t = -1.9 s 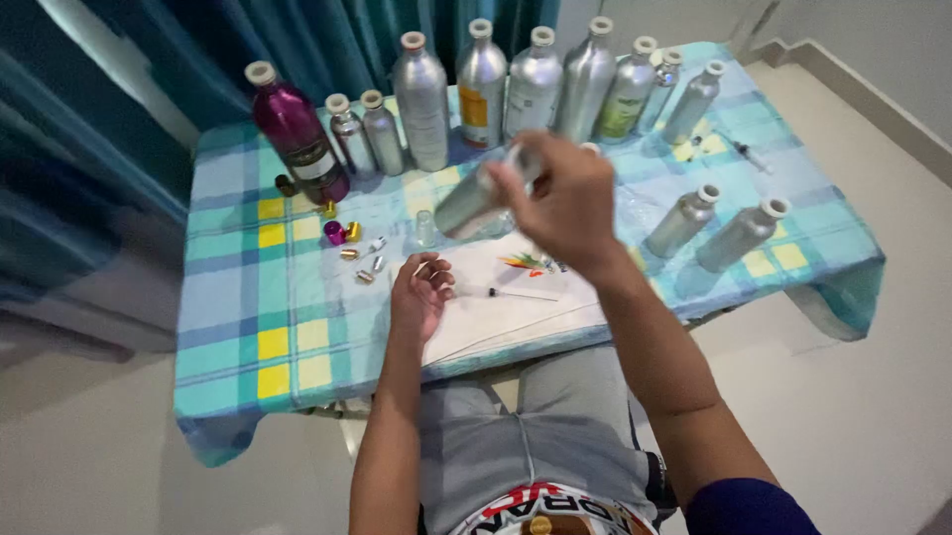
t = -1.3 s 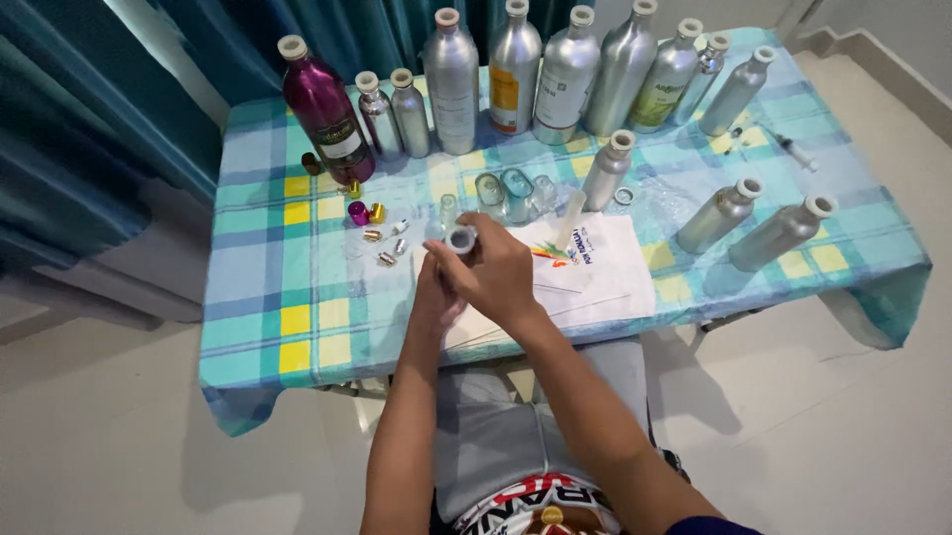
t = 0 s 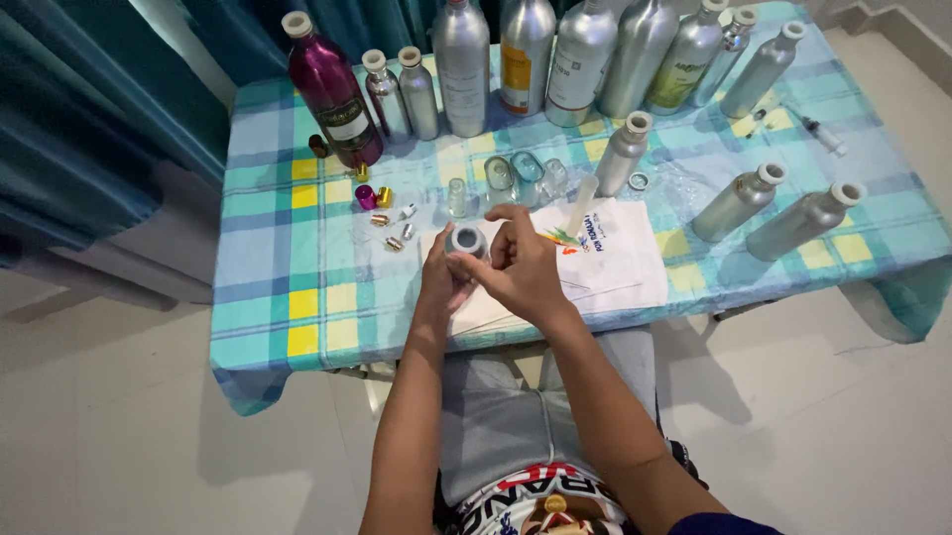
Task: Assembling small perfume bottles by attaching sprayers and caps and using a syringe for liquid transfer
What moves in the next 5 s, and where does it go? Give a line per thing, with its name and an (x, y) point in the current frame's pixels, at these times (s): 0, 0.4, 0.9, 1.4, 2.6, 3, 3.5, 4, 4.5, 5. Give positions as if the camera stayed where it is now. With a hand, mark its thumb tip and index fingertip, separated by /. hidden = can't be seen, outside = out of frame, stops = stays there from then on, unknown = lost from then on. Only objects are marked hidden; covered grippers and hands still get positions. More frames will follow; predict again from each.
small aluminium bottle: (464, 251) (467, 247) (469, 246) (471, 245) (472, 248) (470, 248) (469, 247) (468, 244) (446, 244) (448, 240)
white plastic bottle stopper: (467, 239) (472, 233) (476, 234) (477, 234) (483, 231) (480, 230) (477, 231) (489, 235) (498, 237) (496, 241)
right hand: (457, 255)/(486, 220) (466, 250)/(479, 210) (468, 251)/(479, 225) (469, 251)/(493, 217) (475, 241)/(497, 223) (467, 237)/(487, 203) (465, 244)/(480, 199) (487, 229)/(482, 202) (487, 244)/(499, 225) (499, 270)/(491, 250)

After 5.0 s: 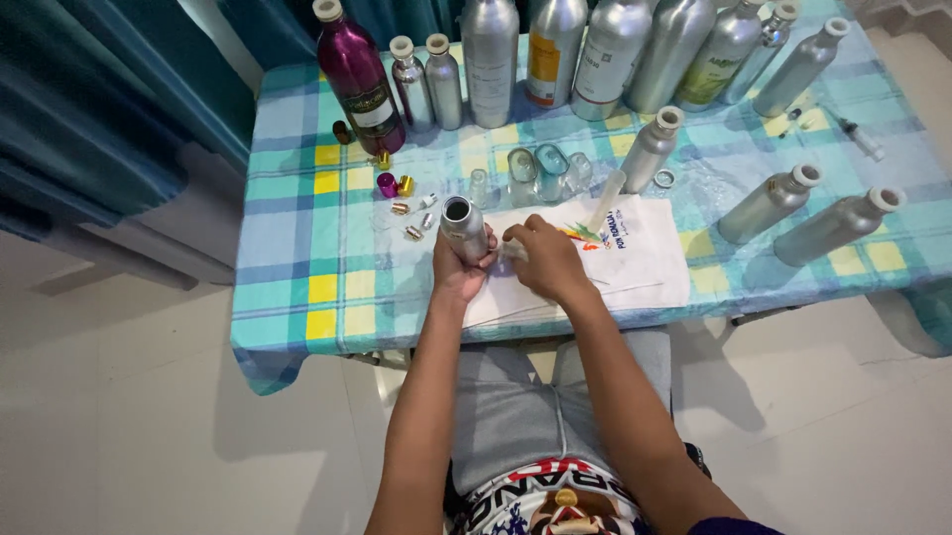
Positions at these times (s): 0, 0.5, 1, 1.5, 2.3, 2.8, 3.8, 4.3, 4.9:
small aluminium bottle: (466, 230) (473, 233) (484, 237) (488, 238) (489, 239) (491, 240) (494, 233) (491, 242) (484, 242)
clear syringe with long needle: (515, 253) (538, 251) (614, 173) (609, 176) (513, 231) (510, 223) (517, 208) (515, 222) (565, 118)
left hand: (455, 218)/(480, 224) (462, 214)/(480, 223) (469, 212)/(479, 226) (474, 211)/(481, 226) (476, 214)/(485, 228) (476, 215)/(486, 227) (478, 211)/(481, 233) (480, 215)/(482, 233) (471, 217)/(479, 227)
right hand: (516, 263)/(509, 242) (528, 254)/(513, 219) (615, 178)/(650, 136) (603, 182)/(638, 144) (514, 254)/(513, 235) (521, 232)/(519, 229) (518, 209)/(540, 197) (521, 221)/(522, 198) (592, 92)/(593, 81)

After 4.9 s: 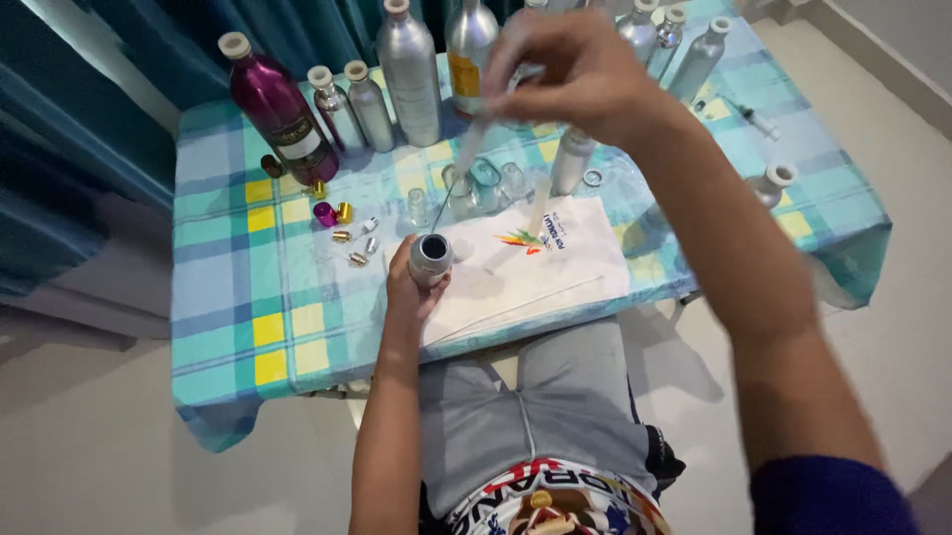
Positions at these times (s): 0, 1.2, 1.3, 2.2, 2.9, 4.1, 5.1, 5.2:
white plastic bottle stopper: (463, 250) (463, 250) (463, 250) (463, 250) (463, 250) hidden (439, 223) (434, 224)
clear syringe with long needle: (474, 137) (552, 118) (551, 119) (549, 150) hidden hidden hidden hidden
right hand: (494, 110)/(494, 100) (553, 80)/(552, 145) (557, 84)/(554, 146) (546, 124)/(552, 150) (593, 52)/(602, 96) (469, 272)/(463, 241) (431, 240)/(433, 209) (428, 241)/(417, 202)

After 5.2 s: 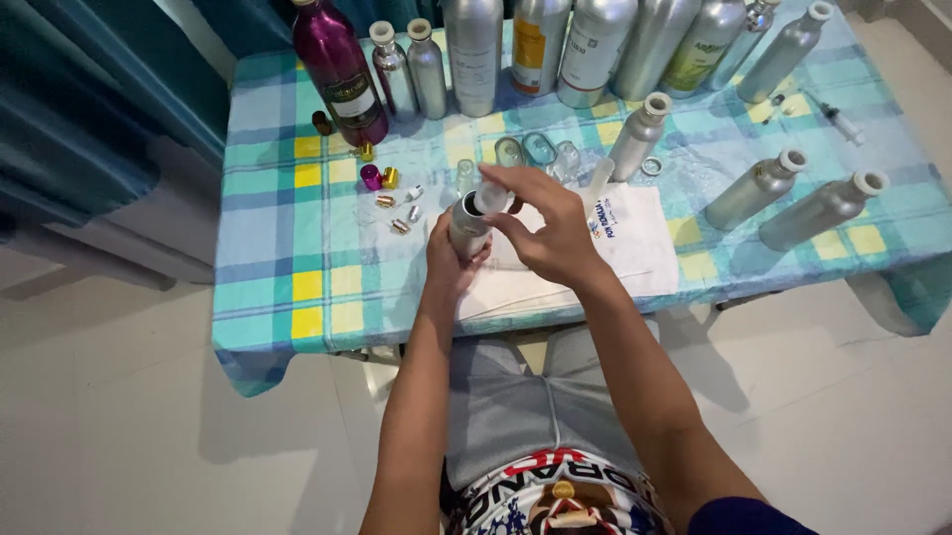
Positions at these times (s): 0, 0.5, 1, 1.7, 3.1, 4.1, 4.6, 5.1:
white plastic bottle stopper: (492, 195) (483, 207) (500, 218) (489, 229) (481, 215) stops
right hand: (484, 212)/(480, 170) (482, 219)/(468, 193) (507, 227)/(481, 208) (507, 228)/(485, 228) (472, 242)/(475, 170) (479, 227)/(475, 194) (466, 243)/(487, 207) (470, 235)/(484, 201)

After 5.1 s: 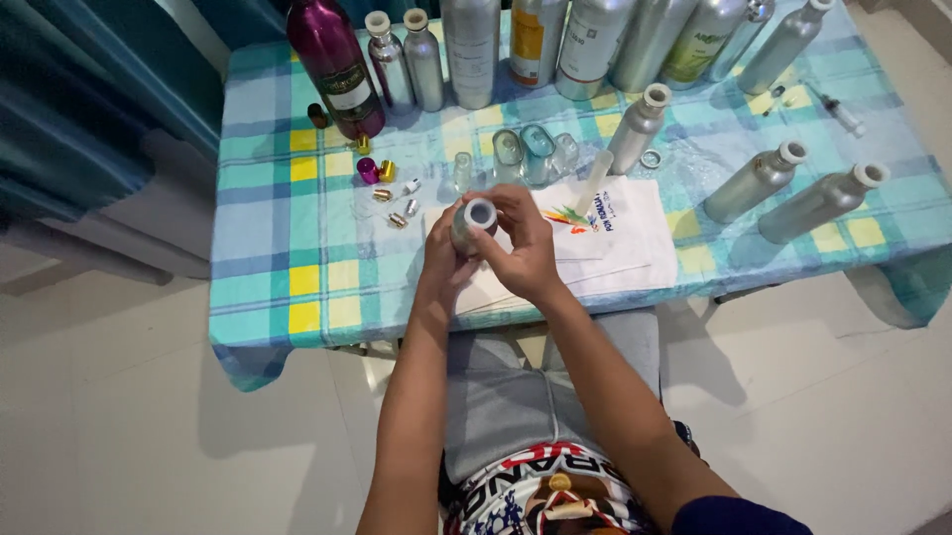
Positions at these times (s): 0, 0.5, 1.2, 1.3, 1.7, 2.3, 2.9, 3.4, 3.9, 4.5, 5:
small aluminium bottle: (472, 229) (473, 230) (474, 228) (473, 229) (471, 231) (467, 233) (465, 225) (483, 231) (663, 216) (684, 163) (685, 163)
white plastic bottle stopper: (480, 214) (482, 215) (485, 214) (483, 215) (480, 218) (474, 220) (471, 208) (492, 218) (690, 166) (719, 122) (716, 127)
left hand: (458, 200)/(471, 214) (462, 202)/(475, 211) (464, 199)/(479, 211) (463, 201)/(476, 211) (461, 198)/(474, 213) (455, 203)/(465, 222) (454, 198)/(469, 207) (434, 202)/(473, 207) (439, 196)/(473, 205) stops
right hand: (468, 229)/(482, 195) (465, 231)/(486, 198) (483, 224)/(481, 193) (477, 226)/(479, 193) (475, 228)/(487, 185) (468, 232)/(473, 189) (465, 222)/(466, 182) (471, 235)/(482, 201) (668, 171)/(695, 158) (700, 122)/(728, 121) (698, 123)/(728, 121)

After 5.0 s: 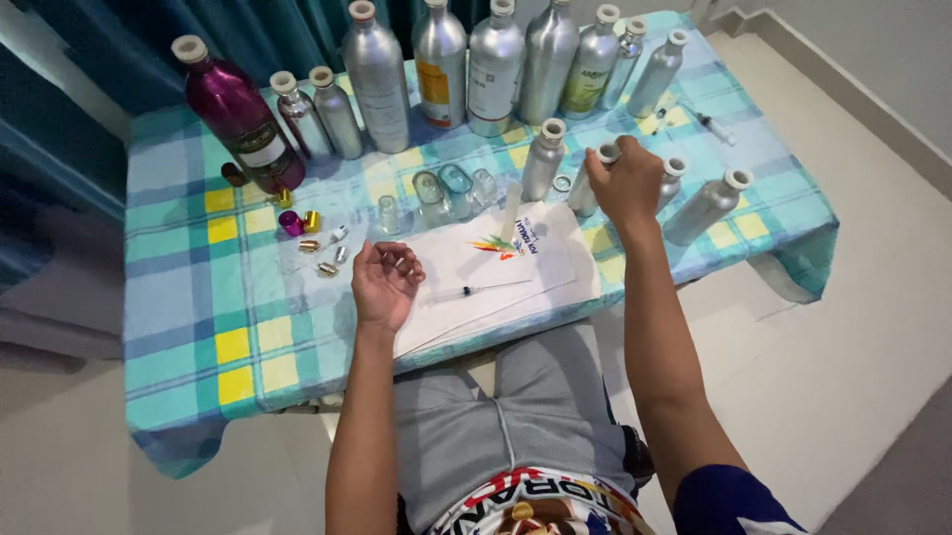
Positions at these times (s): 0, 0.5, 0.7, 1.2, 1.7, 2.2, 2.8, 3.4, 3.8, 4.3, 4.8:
small aluminium bottle: (666, 183) (666, 183) (666, 183) (637, 212) (420, 256) (384, 251) (383, 261) (399, 264) stops
right hand: (593, 150)/(618, 145) (643, 162)/(681, 139) (639, 189)/(688, 157) (620, 197)/(645, 179) (408, 245)/(402, 224) (363, 247)/(392, 224) (379, 251)/(373, 226) (403, 257)/(392, 229) (394, 260)/(409, 202) (401, 258)/(411, 198) (406, 255)/(412, 200)

